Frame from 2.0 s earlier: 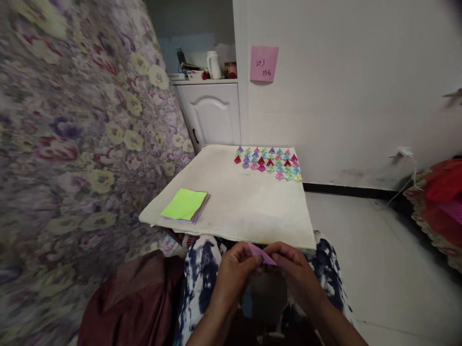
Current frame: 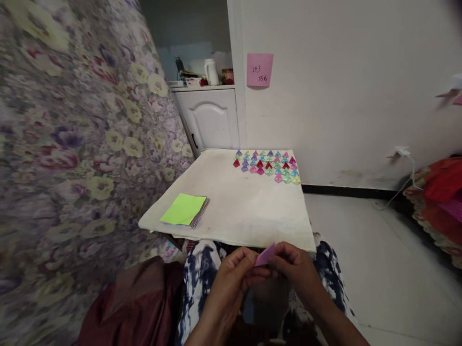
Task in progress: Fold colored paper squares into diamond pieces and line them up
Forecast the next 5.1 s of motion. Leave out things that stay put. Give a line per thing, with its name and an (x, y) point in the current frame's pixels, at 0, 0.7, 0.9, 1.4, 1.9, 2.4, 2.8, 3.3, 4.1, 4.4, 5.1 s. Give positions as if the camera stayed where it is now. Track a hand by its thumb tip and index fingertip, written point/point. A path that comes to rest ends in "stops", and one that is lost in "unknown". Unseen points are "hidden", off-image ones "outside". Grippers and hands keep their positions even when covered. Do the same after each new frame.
pink origami paper: (265, 256) (267, 269) (264, 272) (255, 257) (258, 259) (253, 263) (253, 266) (262, 274) (261, 261) (261, 255) (258, 253)
left hand: (258, 253)/(258, 262) (265, 272)/(272, 272) (267, 278)/(271, 276) (256, 259)/(257, 265) (255, 263)/(262, 259) (259, 262)/(262, 259) (256, 259)/(256, 251) (261, 268)/(262, 242) (258, 256)/(261, 263) (264, 258)/(265, 256) (261, 252)/(265, 261)
right hand: (269, 257)/(269, 260) (272, 270)/(274, 271) (269, 271)/(275, 269) (263, 260)/(260, 262) (264, 263)/(260, 260) (265, 267)/(255, 270) (267, 275)/(251, 271) (261, 265)/(261, 265) (265, 262)/(267, 269) (262, 260)/(266, 270) (268, 260)/(272, 261)

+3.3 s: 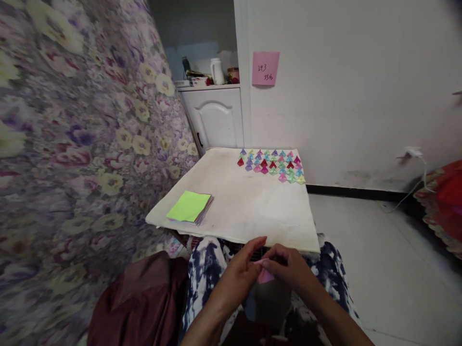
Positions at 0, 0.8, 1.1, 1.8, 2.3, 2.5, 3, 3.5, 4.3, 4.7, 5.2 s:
pink origami paper: (265, 271) (264, 258) (264, 252) (261, 250) (266, 255) (267, 256) (265, 256) (261, 255) (269, 260) (271, 263) (273, 265)
left hand: (264, 265)/(265, 239) (262, 253)/(264, 260) (267, 255)/(268, 253) (264, 250)/(268, 258) (274, 261)/(272, 268) (273, 260)/(272, 270) (271, 260)/(271, 270) (260, 254)/(267, 263) (273, 262)/(268, 268) stops
right hand: (264, 262)/(264, 263) (268, 259)/(270, 267) (265, 258)/(269, 267) (272, 258)/(275, 258) (273, 256)/(270, 252) (272, 256)/(271, 255) (275, 263)/(269, 267) (270, 268)/(260, 268) (270, 253)/(275, 259) (272, 253)/(277, 262) (273, 256)/(277, 266)

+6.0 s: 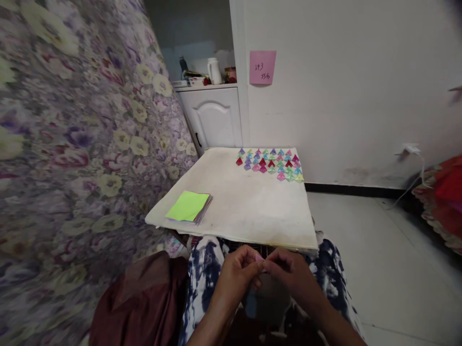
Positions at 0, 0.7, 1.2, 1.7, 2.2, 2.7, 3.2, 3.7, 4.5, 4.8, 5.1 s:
pink origami paper: (261, 260) (267, 256) (271, 253) (276, 259) (275, 260) (275, 262) (269, 257) (266, 261) (261, 265) stops
right hand: (264, 263)/(267, 271) (267, 261)/(268, 262) (270, 258)/(270, 258) (273, 262)/(278, 266) (271, 262)/(275, 267) (272, 264)/(274, 269) (267, 263)/(269, 264) (268, 261)/(268, 263) (267, 262)/(263, 264) (270, 263)/(269, 268) (271, 261)/(272, 266)

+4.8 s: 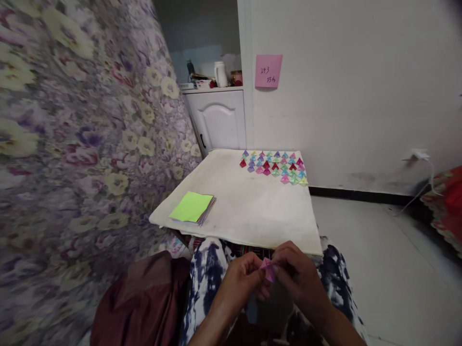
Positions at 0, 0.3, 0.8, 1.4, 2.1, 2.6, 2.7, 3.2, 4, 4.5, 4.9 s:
pink origami paper: (268, 269) (267, 269) (268, 267) (270, 265) (271, 267) (267, 261) (267, 260) (266, 264) (265, 261) (265, 267) (259, 264)
left hand: (270, 272)/(267, 273) (272, 270)/(266, 273) (268, 269)/(262, 269) (270, 268)/(268, 271) (267, 269)/(271, 274) (264, 270)/(270, 270) (264, 269)/(270, 269) (265, 268)/(269, 269) (261, 266)/(266, 267) (255, 275)/(265, 262) (259, 264)/(262, 259)
right hand: (276, 267)/(275, 272) (277, 265)/(278, 271) (282, 262)/(281, 263) (279, 262)/(276, 261) (284, 267)/(270, 264) (276, 267)/(268, 267) (276, 267)/(268, 266) (273, 266)/(267, 269) (271, 267)/(267, 275) (272, 268)/(269, 277) (265, 268)/(261, 277)

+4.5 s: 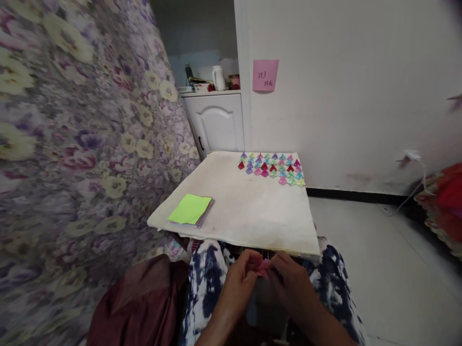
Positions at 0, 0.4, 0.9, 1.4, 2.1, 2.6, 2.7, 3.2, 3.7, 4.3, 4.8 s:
pink origami paper: (263, 267) (257, 265) (259, 227) (260, 217) (260, 216) (258, 216) (258, 216) (260, 214) (255, 211) (259, 207) (257, 205)
left hand: (254, 276)/(264, 263) (257, 265)/(260, 260) (257, 228)/(259, 228) (257, 217)/(259, 219) (259, 217)/(260, 219) (255, 216)/(260, 217) (255, 216)/(260, 216) (254, 209)/(257, 210) (253, 204)/(261, 202) (255, 202)/(262, 200) (251, 199)/(258, 197)
right hand: (270, 269)/(268, 278) (264, 269)/(260, 277) (266, 228)/(263, 233) (264, 218)/(264, 222) (264, 219)/(262, 221) (262, 219)/(261, 220) (261, 219)/(261, 221) (261, 214)/(262, 218) (260, 212)/(257, 213) (259, 209)/(258, 208) (266, 203)/(263, 203)

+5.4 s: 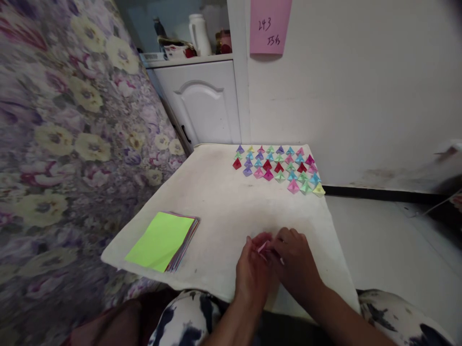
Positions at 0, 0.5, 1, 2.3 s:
pink origami paper: (265, 248) (265, 256) (271, 256) (279, 226)
left hand: (253, 236)/(264, 235) (250, 238)/(253, 238) (250, 239)/(251, 237) (257, 237)/(256, 236)
right hand: (269, 250)/(268, 255) (268, 253)/(272, 259) (288, 241)/(284, 242) (285, 221)/(286, 227)

